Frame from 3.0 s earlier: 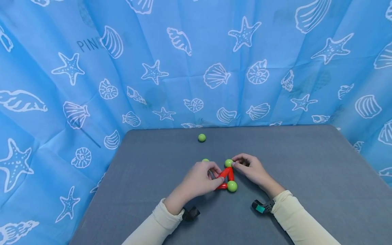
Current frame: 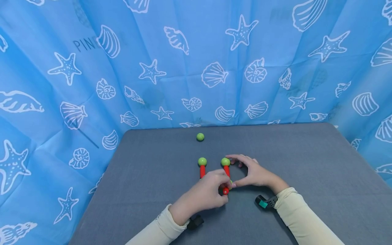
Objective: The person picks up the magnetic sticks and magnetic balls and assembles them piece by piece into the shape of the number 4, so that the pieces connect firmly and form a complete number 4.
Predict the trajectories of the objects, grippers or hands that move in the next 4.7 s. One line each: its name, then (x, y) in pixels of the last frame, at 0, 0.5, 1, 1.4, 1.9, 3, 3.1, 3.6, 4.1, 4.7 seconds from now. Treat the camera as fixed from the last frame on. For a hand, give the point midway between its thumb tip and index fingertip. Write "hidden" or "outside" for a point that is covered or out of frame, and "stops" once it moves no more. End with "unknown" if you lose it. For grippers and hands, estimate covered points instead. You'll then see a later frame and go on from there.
red magnetic stick: (225, 189) (230, 198) stops
green magnetic ball: (200, 137) (200, 137) (200, 137) (200, 137) (200, 137) (200, 137) (200, 137) (202, 138) (202, 137) (218, 179)
left hand: (234, 194) (237, 204) (236, 205) (236, 205) (223, 174) (203, 131) (203, 133) (206, 137) (208, 137) (225, 181)

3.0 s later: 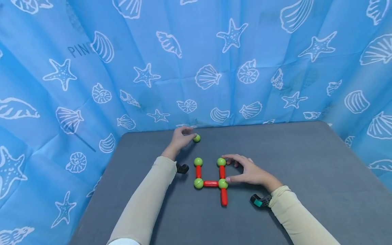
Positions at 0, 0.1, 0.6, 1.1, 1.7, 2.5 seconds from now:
green magnetic ball: (197, 138) (197, 138) (197, 139) (197, 138) (212, 179) (225, 210)
left hand: (198, 132) (199, 134) (201, 138) (203, 138) (220, 180) (230, 214)

